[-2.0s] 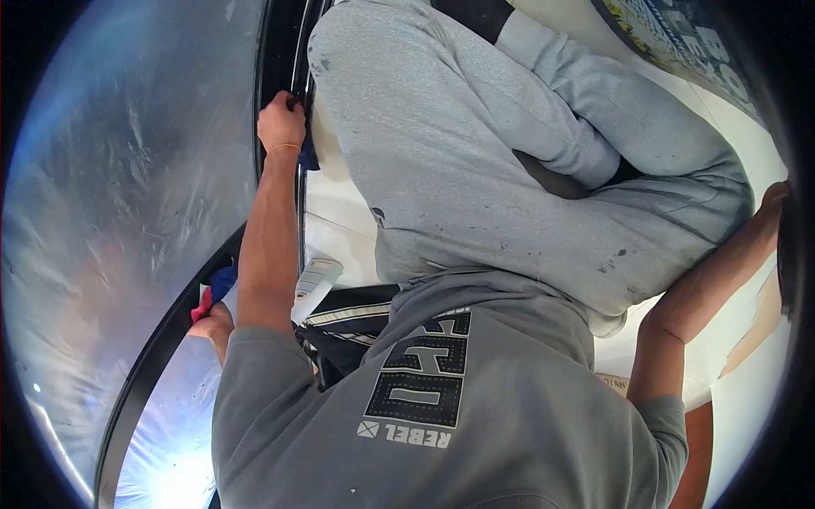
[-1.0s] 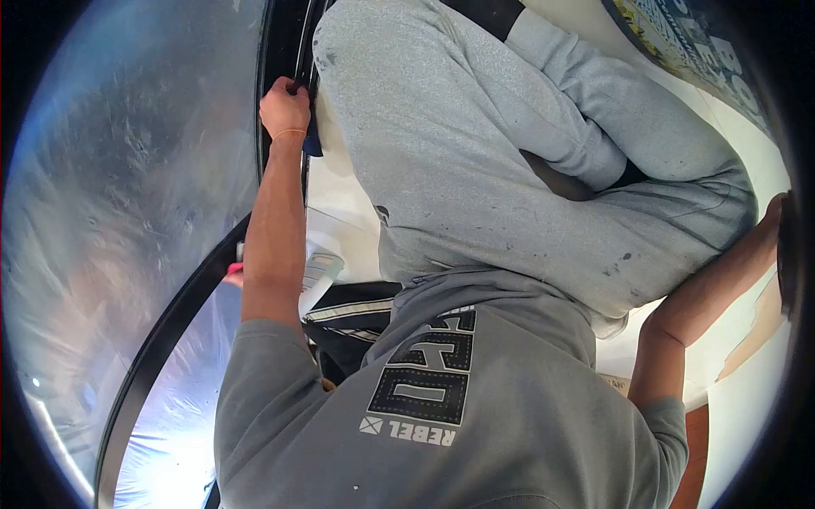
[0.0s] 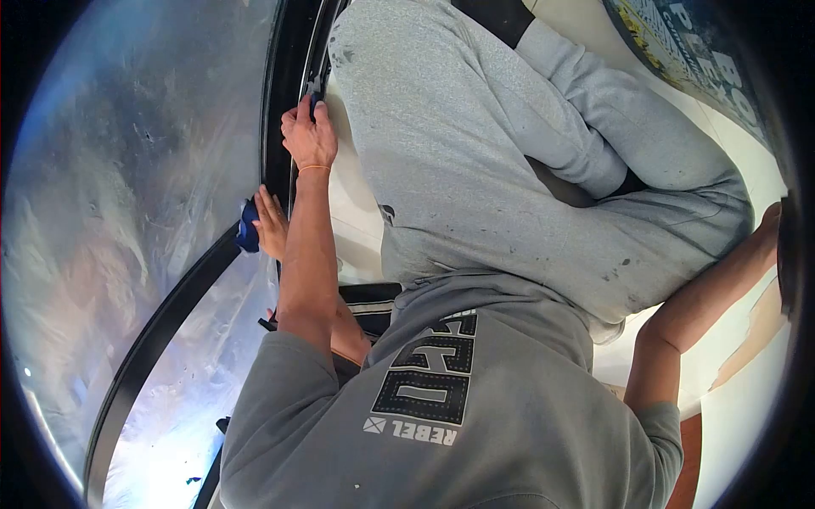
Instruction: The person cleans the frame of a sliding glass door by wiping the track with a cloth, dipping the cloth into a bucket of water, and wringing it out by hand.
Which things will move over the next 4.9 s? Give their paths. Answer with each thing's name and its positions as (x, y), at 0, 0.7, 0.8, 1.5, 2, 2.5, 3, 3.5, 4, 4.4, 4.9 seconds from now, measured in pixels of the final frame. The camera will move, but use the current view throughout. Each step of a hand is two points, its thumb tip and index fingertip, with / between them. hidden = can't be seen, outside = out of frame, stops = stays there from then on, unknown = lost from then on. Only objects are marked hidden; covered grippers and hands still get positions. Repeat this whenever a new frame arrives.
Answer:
red, navy and grey cloth: (315, 98) (312, 87) (311, 77) (303, 103) (306, 63) (303, 47) (307, 75) (322, 30) (313, 45) (314, 40) (320, 24)
left hand: (321, 104)/(306, 97) (318, 89)/(314, 96) (321, 81)/(316, 87) (312, 112)/(304, 103) (319, 71)/(313, 67) (312, 67)/(307, 54) (308, 90)/(308, 80) (326, 44)/(329, 32) (321, 52)/(313, 46) (328, 46)/(325, 45) (319, 31)/(318, 27)

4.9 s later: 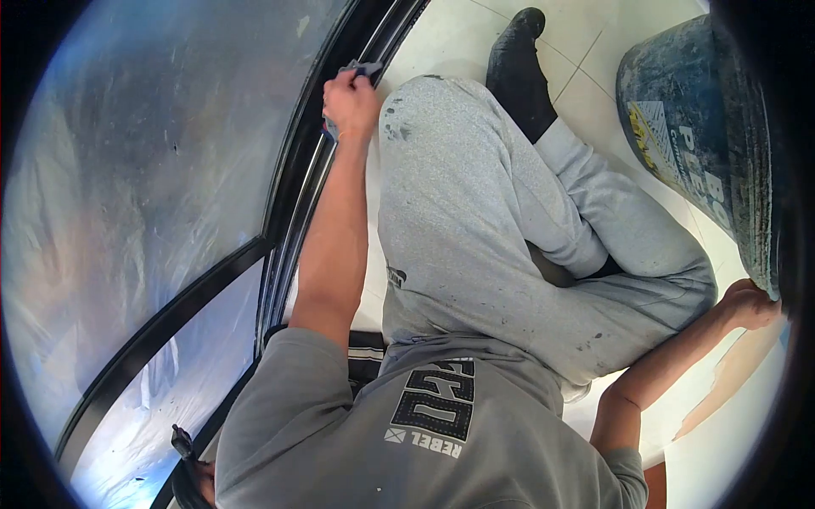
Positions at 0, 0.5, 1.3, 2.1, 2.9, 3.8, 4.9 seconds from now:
red, navy and grey cloth: (359, 73) (360, 72) (347, 95) (358, 89) (361, 90) (367, 78) (364, 59)
left hand: (357, 80)/(356, 75) (360, 83)/(364, 70) (343, 100)/(340, 88) (370, 95)/(353, 85) (364, 101)/(355, 83) (371, 87)/(365, 76) (363, 74)/(359, 59)

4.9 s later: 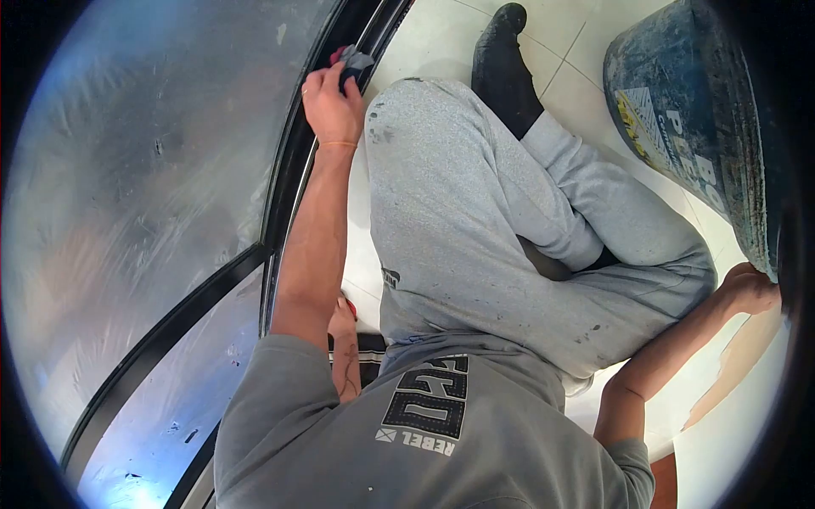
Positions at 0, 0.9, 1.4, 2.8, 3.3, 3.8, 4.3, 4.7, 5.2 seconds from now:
red, navy and grey cloth: (350, 65) (351, 67) (326, 113) (306, 171) (320, 135) (320, 122) (326, 109) (324, 131) (336, 120)
left hand: (349, 80)/(345, 65) (350, 86)/(351, 70) (335, 126)/(326, 117) (308, 186)/(305, 172) (331, 146)/(328, 129) (328, 139)/(322, 119) (342, 121)/(336, 106) (333, 134)/(324, 132) (347, 128)/(337, 106)

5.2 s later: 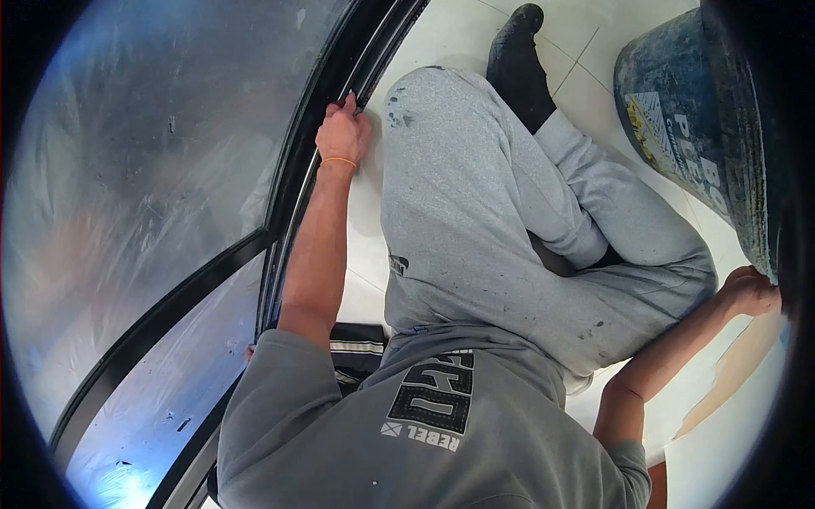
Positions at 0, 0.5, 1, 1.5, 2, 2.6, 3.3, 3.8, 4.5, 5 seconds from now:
red, navy and grey cloth: (349, 107) (349, 115) (353, 115) (348, 108) (354, 105) (353, 96) (334, 174) stops
left hand: (360, 116)/(351, 93) (358, 112)/(349, 93) (360, 116)/(347, 98) (364, 119)/(358, 98) (368, 111)/(358, 94) (368, 110)/(369, 87) (356, 172)/(355, 182) (360, 173)/(355, 182) stops
right hand: (778, 271)/(784, 270) (782, 273)/(784, 265) (782, 277)/(784, 266) (782, 278)/(784, 266) (781, 280)/(783, 267) (780, 277)/(781, 264) (635, 146)/(638, 125) (354, 78)/(360, 79) (363, 90)/(365, 85) (357, 91)/(362, 86)

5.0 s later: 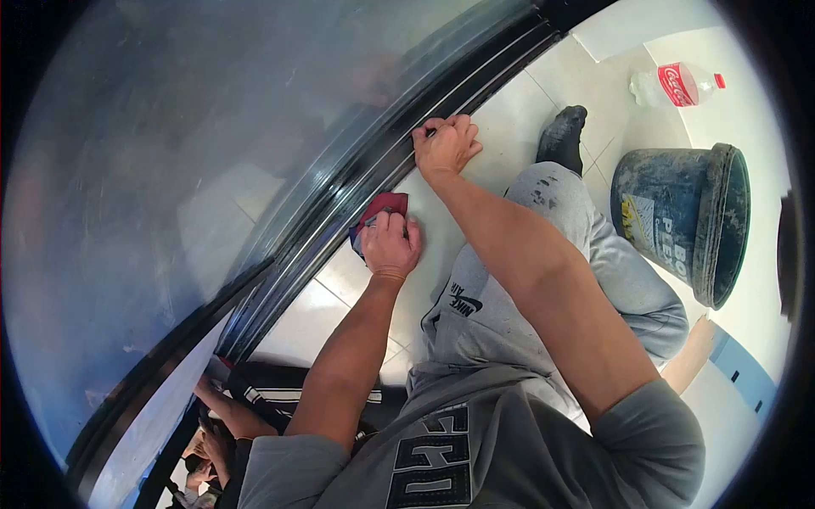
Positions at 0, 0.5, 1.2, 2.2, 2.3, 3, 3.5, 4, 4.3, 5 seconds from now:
red, navy and grey cloth: (381, 213) (381, 213) (389, 214) (537, 56) (508, 53) (358, 177) (767, 248) (678, 197) (651, 172) (699, 208)
left hand: (412, 221)/(401, 227) (411, 221)/(401, 228) (411, 231)/(402, 228) (521, 68)/(531, 60) (501, 69)/(501, 61) (353, 197)/(351, 192) (758, 241)/(769, 239) (672, 188)/(679, 184) (639, 197)/(640, 190) (699, 218)/(695, 210)
right hand: (421, 133)/(427, 130) (436, 111)/(441, 113) (681, 208)/(675, 200) (729, 280)/(721, 279) (729, 280)/(720, 279) (726, 278)/(722, 280) (729, 286)/(723, 296) (730, 295)/(724, 309) (725, 311)/(721, 312) (724, 311)/(722, 311)

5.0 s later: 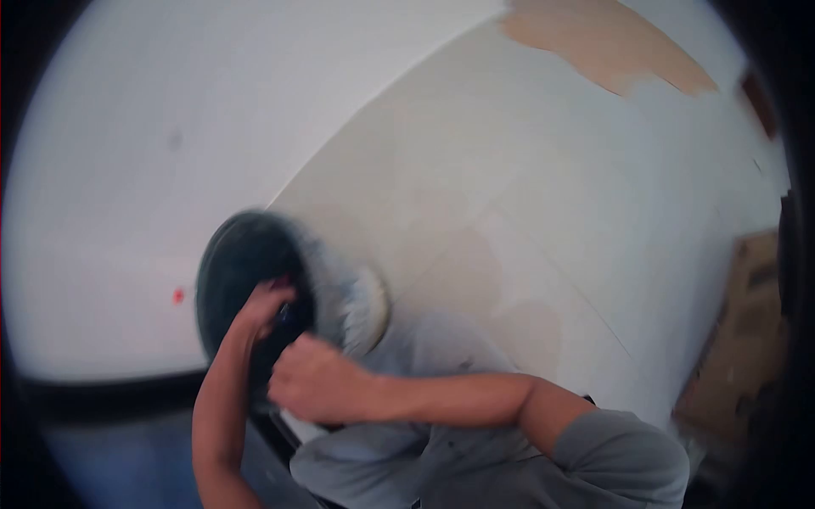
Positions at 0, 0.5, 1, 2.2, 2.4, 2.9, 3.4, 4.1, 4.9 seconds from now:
red, navy and grey cloth: (285, 300) (261, 301) (242, 301) (254, 297) (258, 291) (255, 290) (225, 303) (152, 328) (231, 383)
left hand: (294, 296)/(295, 290) (228, 261)/(242, 270) (222, 266)/(235, 260) (216, 290)/(237, 282) (218, 288)/(239, 286) (212, 283)/(234, 282) (205, 300)/(216, 298) (157, 334)/(159, 332) (239, 390)/(236, 386)
right hand: (284, 397)/(289, 392) (240, 308)/(260, 276) (241, 332)/(240, 325) (261, 315)/(271, 305) (266, 310)/(274, 303) (258, 306)/(272, 302) (227, 314)/(224, 273) (215, 272)/(212, 250) (252, 267)/(271, 263)

